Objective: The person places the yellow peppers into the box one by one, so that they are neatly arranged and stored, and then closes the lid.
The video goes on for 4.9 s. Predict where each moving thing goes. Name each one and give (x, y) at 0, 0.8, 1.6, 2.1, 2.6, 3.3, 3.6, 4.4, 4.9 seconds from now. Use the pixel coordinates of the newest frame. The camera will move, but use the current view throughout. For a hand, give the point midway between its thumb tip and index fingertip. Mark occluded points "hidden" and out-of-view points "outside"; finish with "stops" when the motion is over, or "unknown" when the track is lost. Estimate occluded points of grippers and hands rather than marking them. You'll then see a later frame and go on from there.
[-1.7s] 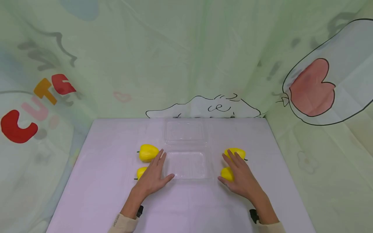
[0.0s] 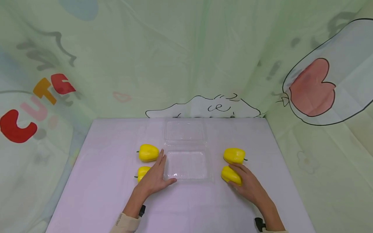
yellow bell pepper: (231, 175) (232, 175) (229, 169) (223, 166) (216, 166) (207, 166) (206, 165) (201, 165) (200, 166)
right hand: (238, 173) (238, 173) (236, 168) (230, 165) (224, 165) (214, 165) (213, 164) (208, 164) (207, 165)

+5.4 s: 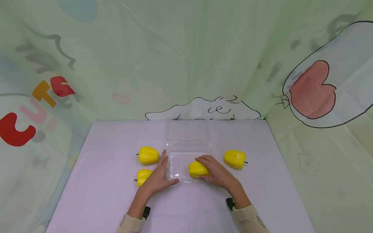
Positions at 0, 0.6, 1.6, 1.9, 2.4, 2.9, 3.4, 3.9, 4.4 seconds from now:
right hand: (206, 168) (205, 169) (204, 167) (204, 167) (207, 162) (212, 160) (235, 149) (245, 151) (245, 154)

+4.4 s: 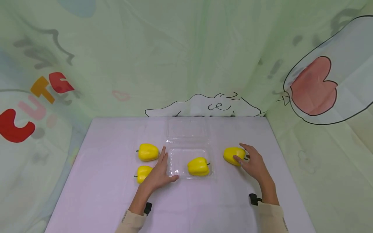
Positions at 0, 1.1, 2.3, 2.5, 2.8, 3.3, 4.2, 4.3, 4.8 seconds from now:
yellow bell pepper: (234, 156) (234, 156) (233, 154) (231, 153) (228, 152) (221, 151) (212, 150) (211, 150) (207, 148)
right hand: (245, 151) (244, 154) (243, 153) (241, 152) (237, 151) (231, 150) (222, 149) (221, 149) (216, 147)

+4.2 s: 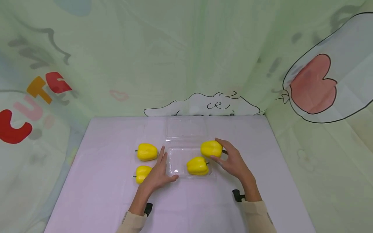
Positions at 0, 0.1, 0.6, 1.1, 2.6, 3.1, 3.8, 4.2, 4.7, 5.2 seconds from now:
yellow bell pepper: (212, 150) (210, 149) (206, 147) (201, 146) (196, 149) stops
right hand: (221, 149) (220, 148) (216, 147) (210, 145) (205, 148) stops

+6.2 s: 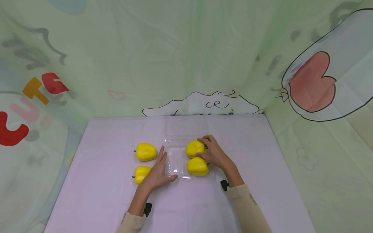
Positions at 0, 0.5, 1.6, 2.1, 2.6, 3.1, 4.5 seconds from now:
right hand: (205, 147) (205, 147) (205, 148) (211, 155) (210, 164) stops

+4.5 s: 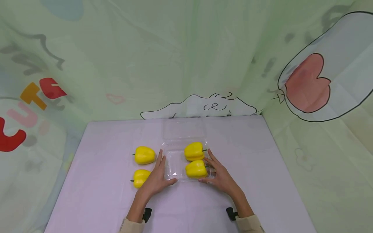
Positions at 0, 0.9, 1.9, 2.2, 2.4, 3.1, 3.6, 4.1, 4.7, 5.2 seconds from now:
yellow bell pepper: (143, 179) (143, 179) (145, 179) (145, 179) (145, 179) (143, 179) (147, 176) (154, 173) (166, 171) (172, 170)
left hand: (179, 166) (151, 167) (149, 175) (151, 176) (151, 176) (149, 175) (151, 173) (159, 171) (171, 169) (177, 168)

